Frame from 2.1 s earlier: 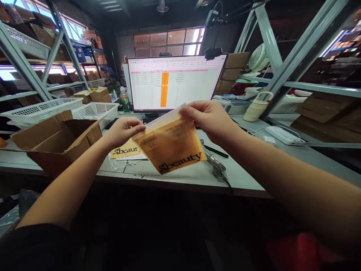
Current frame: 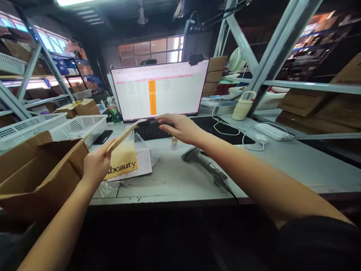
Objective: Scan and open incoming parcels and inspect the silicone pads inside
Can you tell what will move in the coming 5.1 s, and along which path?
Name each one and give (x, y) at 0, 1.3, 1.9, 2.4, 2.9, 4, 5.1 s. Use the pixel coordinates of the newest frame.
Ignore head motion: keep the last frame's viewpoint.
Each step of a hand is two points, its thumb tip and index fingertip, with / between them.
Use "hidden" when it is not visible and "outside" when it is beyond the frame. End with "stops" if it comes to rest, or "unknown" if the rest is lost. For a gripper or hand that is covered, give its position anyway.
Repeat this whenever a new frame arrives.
yellow silicone pad in beauty sleeve: (122, 136) (124, 157) (126, 163) (127, 170) (129, 179) stops
white printed paper sheet: (141, 163) (141, 163) (141, 163) (143, 176) (146, 181) (150, 179) (150, 179)
clear plastic bag: (133, 177) (133, 177) (133, 177) (143, 149) (149, 162) (149, 167) (149, 167)
left hand: (113, 151)/(117, 144) (138, 156)/(142, 152) (142, 152)/(141, 143) (132, 140)/(130, 143) (151, 149)/(152, 140) (159, 163)/(159, 149) (159, 162)/(159, 149)
right hand: (162, 126)/(157, 121) (203, 133)/(203, 130) (202, 133)/(202, 130) (202, 133)/(203, 128) (201, 129)/(205, 124) (201, 132)/(200, 128) (202, 131)/(203, 129)

